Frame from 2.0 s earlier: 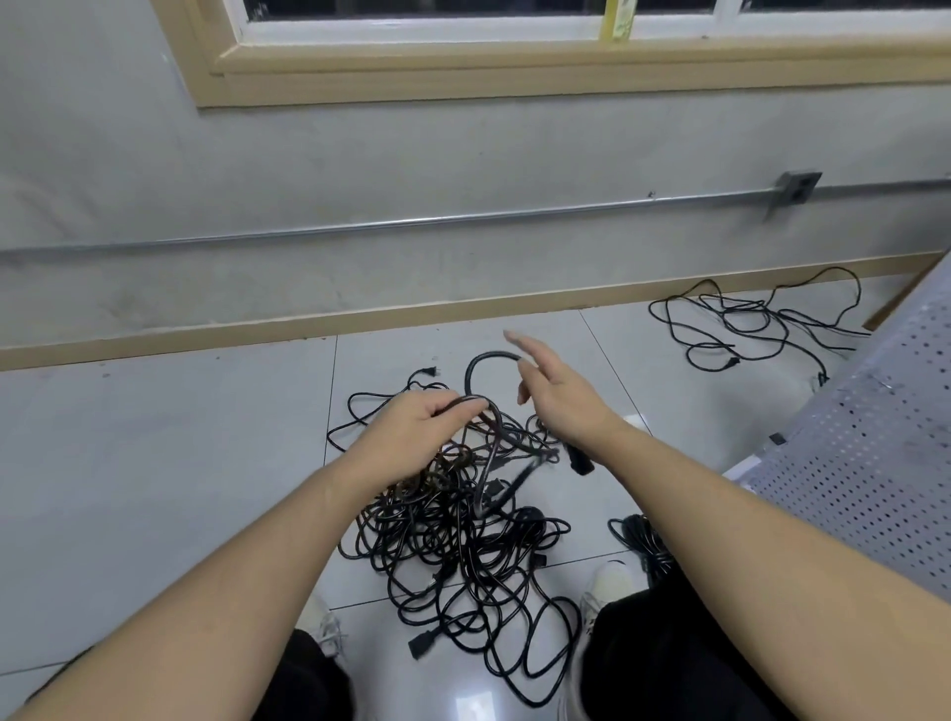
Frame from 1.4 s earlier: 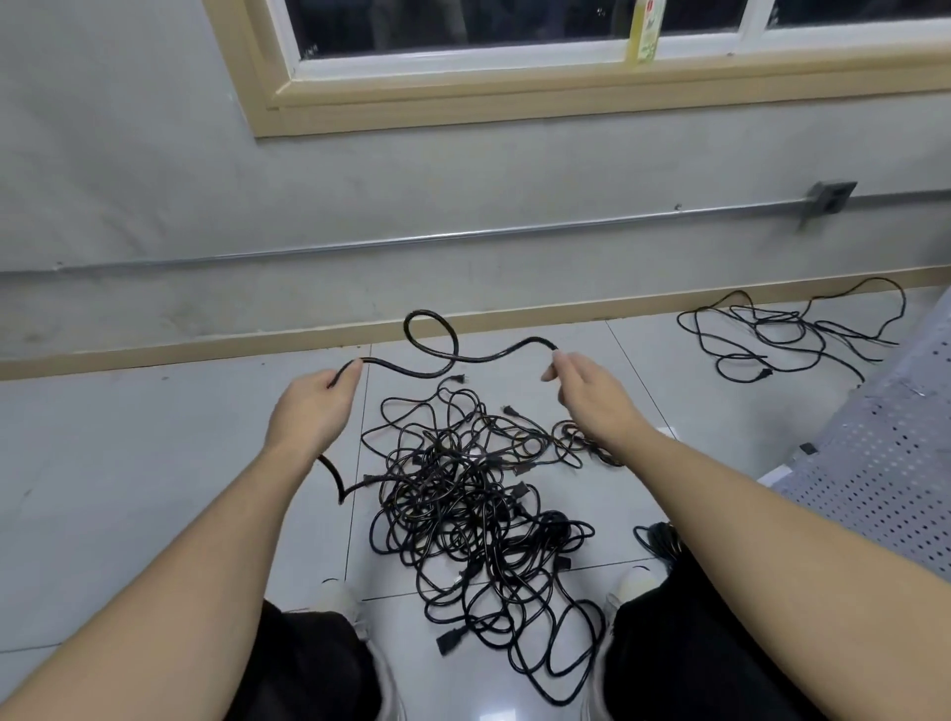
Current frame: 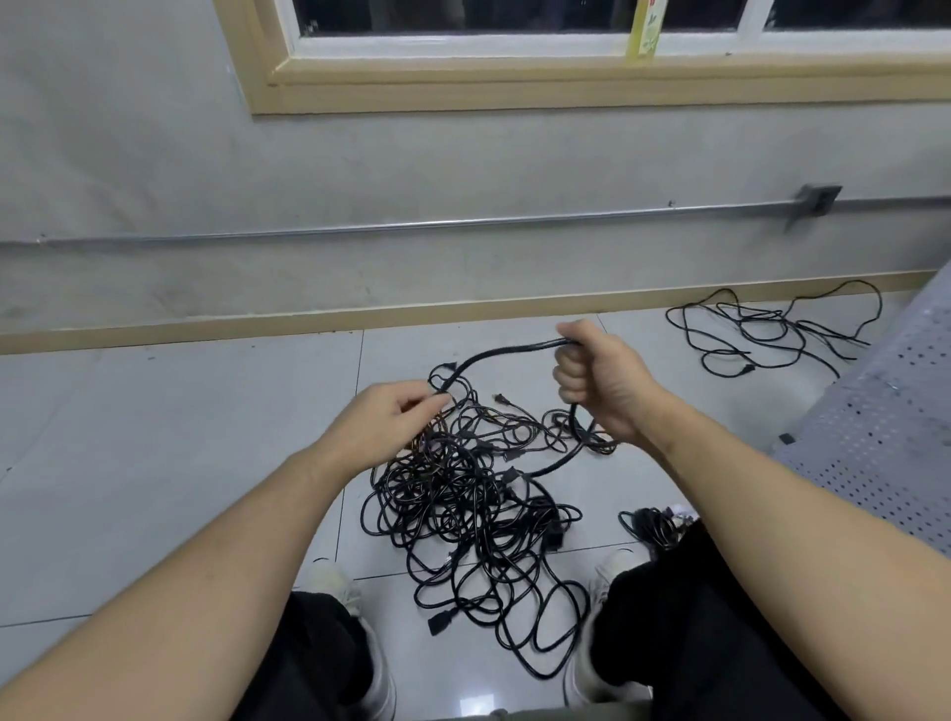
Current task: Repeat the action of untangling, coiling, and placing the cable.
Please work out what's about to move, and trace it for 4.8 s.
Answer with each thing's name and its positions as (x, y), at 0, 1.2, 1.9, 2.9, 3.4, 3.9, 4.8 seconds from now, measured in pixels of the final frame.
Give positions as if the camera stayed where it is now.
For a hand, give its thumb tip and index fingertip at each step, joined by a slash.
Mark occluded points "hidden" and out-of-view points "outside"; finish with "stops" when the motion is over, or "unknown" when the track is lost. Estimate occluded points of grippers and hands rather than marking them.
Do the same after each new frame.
thick black power cable: (508, 349) (503, 409) (503, 410) (537, 376) (521, 419) (540, 404) (558, 375)
left hand: (449, 398)/(412, 424) (477, 416)/(449, 441) (470, 423)/(450, 454) (494, 401)/(463, 422) (497, 381)/(483, 455) (489, 397)/(476, 420) (496, 435)/(472, 452)
right hand: (553, 330)/(593, 356) (514, 394)/(521, 436) (529, 411)/(582, 422) (573, 374)/(583, 394) (506, 430)/(557, 453) (579, 373)/(568, 352) (578, 393)/(583, 357)

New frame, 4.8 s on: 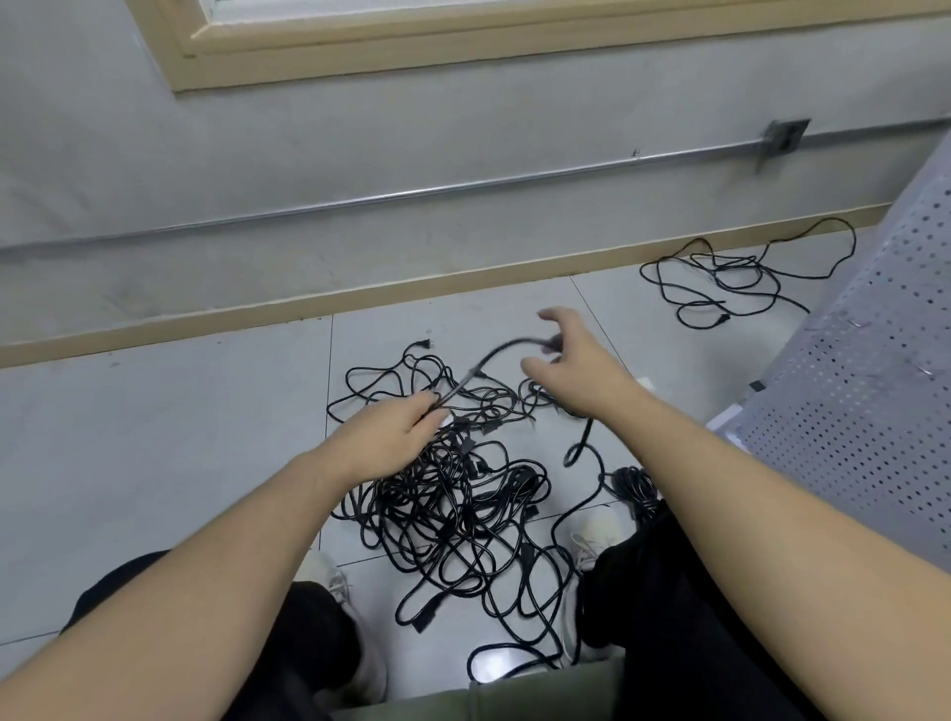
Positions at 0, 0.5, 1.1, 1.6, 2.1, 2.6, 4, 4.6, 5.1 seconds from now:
thick black power cable: (505, 345) (445, 397) (500, 323) (445, 391) (472, 411) (468, 372) (478, 362) (482, 345) (452, 408)
left hand: (446, 413)/(422, 433) (444, 412)/(444, 383) (453, 403)/(435, 393) (429, 453)/(434, 449) (445, 417)/(426, 418) (457, 421)/(441, 457) (439, 384)/(422, 383) (457, 411)/(450, 447) (454, 428)/(451, 433)
right hand: (525, 361)/(531, 323) (425, 409)/(460, 430) (514, 372)/(538, 285) (455, 374)/(514, 380) (480, 387)/(473, 396) (484, 342)/(538, 373) (498, 382)/(503, 339) (515, 317)/(557, 352) (446, 403)/(471, 440)

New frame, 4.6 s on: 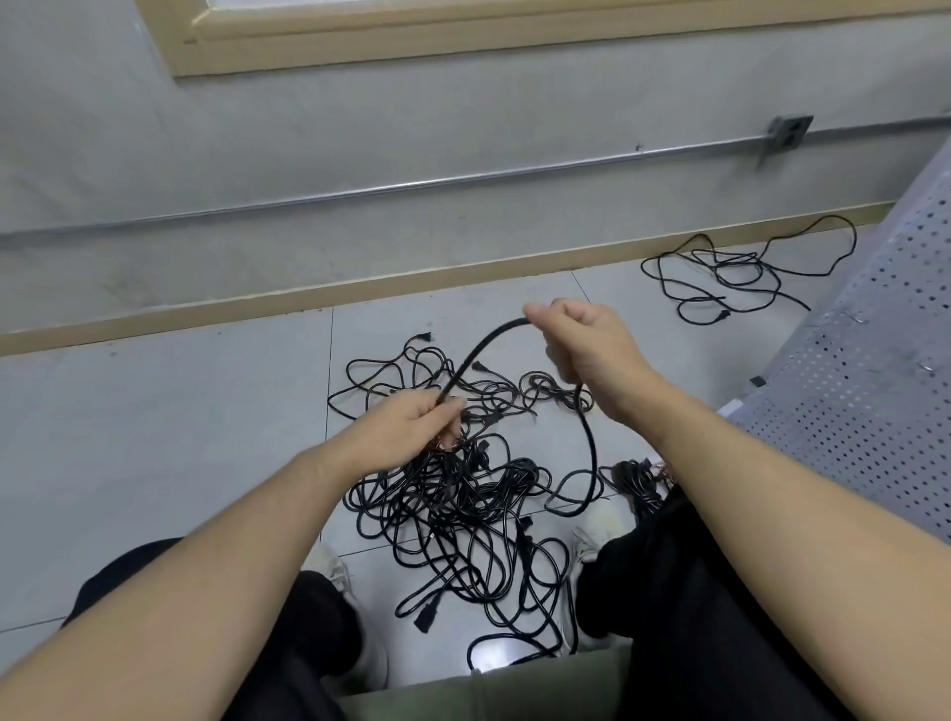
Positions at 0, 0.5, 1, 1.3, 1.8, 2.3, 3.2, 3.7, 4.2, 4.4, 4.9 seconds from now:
thick black power cable: (490, 336) (460, 398) (510, 337) (493, 377) (454, 380) (488, 318) (469, 396) (492, 365) (463, 393) (473, 395) (499, 370)
left hand: (464, 402)/(457, 438) (462, 418)/(458, 424) (457, 404)/(424, 437) (445, 383)/(444, 366) (471, 431)/(457, 440) (434, 370)/(416, 373) (464, 409)/(453, 391) (463, 423)/(431, 470) (453, 398)/(448, 378) (448, 401)/(460, 375) (480, 459)/(466, 483)
right hand: (524, 308)/(567, 343) (455, 393)/(479, 430) (568, 299)/(566, 338) (534, 373)/(519, 314) (469, 374)/(526, 379) (499, 367)/(516, 290) (479, 419)/(480, 394) (526, 330)/(562, 347) (473, 419)/(478, 415) (459, 409)/(490, 378) (521, 335)/(577, 357)

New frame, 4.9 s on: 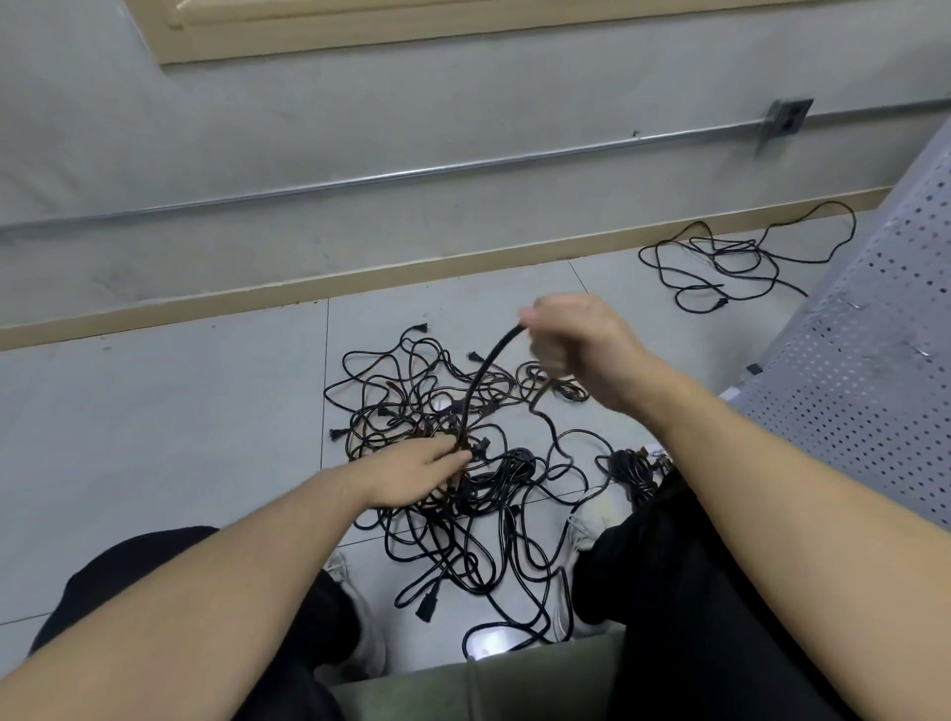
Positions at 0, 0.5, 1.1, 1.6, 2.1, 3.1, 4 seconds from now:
thick black power cable: (490, 358) (475, 396) (489, 350) (442, 373) (489, 303) (485, 288) (477, 296)
left hand: (474, 449)/(459, 472) (471, 400)/(458, 405) (438, 385)/(428, 416) (460, 393)/(435, 399) (439, 378)/(435, 396) (433, 369)/(401, 403) (418, 350)/(399, 359)
right hand: (510, 321)/(567, 343) (498, 386)/(482, 403) (526, 306)/(560, 332) (451, 358)/(497, 385) (550, 287)/(544, 300) (529, 336)/(535, 299) (521, 314)/(542, 315)

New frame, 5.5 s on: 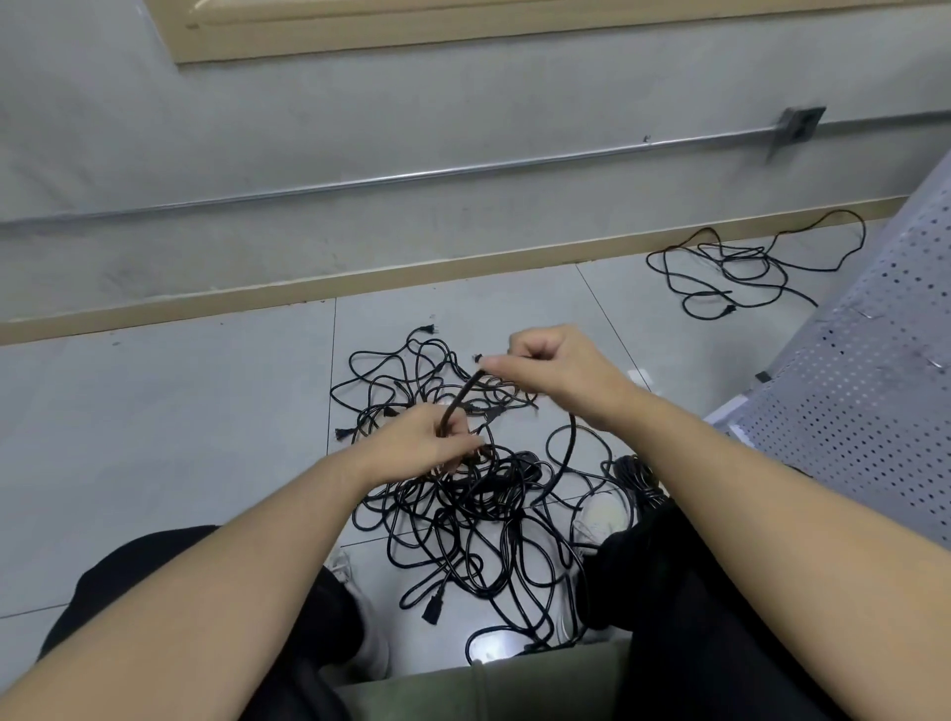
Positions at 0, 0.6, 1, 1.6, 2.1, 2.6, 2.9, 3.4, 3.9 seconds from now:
thick black power cable: (467, 387) (485, 387) (504, 348) (449, 374) (507, 341) (453, 362) (495, 326) (485, 379) (482, 332)
left hand: (487, 440)/(458, 455) (463, 408)/(466, 387) (460, 386)/(462, 410) (463, 400)/(450, 406) (459, 400)/(437, 410) (469, 400)/(449, 416) (460, 374)/(439, 403) (482, 381)/(462, 400) (457, 321)/(451, 355)
right hand: (479, 365)/(537, 375) (477, 391)/(503, 412) (529, 346)/(571, 357) (468, 375)/(516, 386) (531, 360)/(555, 307) (466, 383)/(498, 385) (516, 334)/(531, 314) (471, 401)/(485, 402) (462, 337)/(477, 345)

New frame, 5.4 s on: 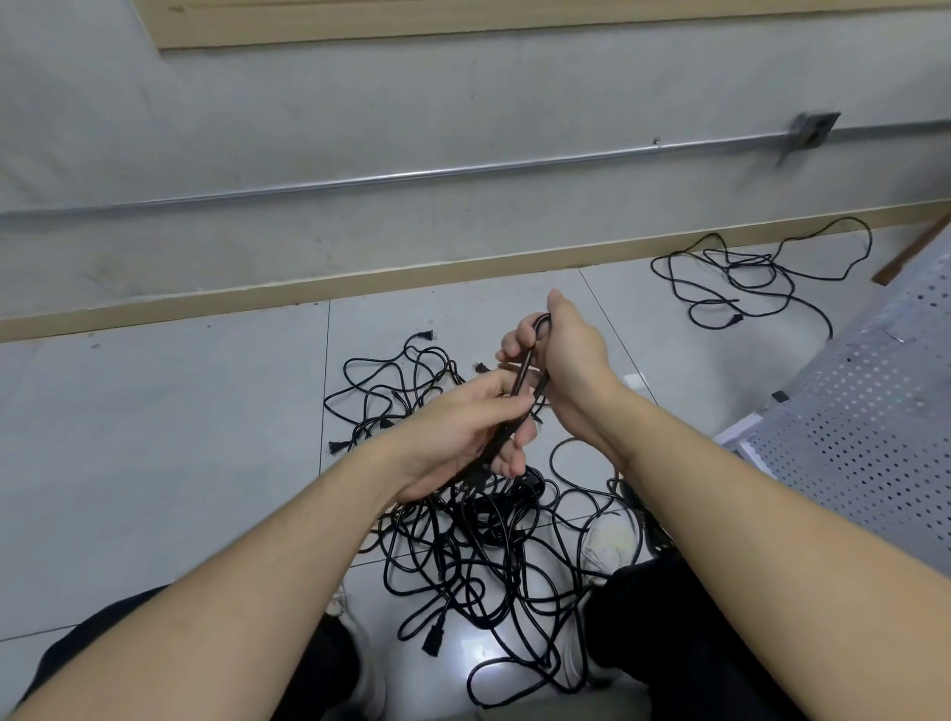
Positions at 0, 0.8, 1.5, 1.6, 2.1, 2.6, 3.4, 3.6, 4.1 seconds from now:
thick black power cable: (523, 375) (447, 340) (432, 315) (443, 323) (485, 366) (490, 346) (514, 371) (513, 369) (520, 376)
left hand: (534, 404)/(528, 410) (447, 325)/(464, 338) (429, 316)/(440, 324) (441, 325)/(454, 331) (500, 402)/(480, 424) (500, 365)/(460, 411) (520, 387)/(473, 445) (512, 365)/(508, 441) (526, 365)/(509, 440)
right hand: (548, 296)/(527, 342) (457, 425)/(438, 439) (458, 378)/(519, 398) (469, 371)/(522, 388) (476, 370)/(507, 380) (509, 311)/(542, 333) (532, 309)/(533, 332) (534, 305)/(551, 340) (545, 282)/(522, 311)

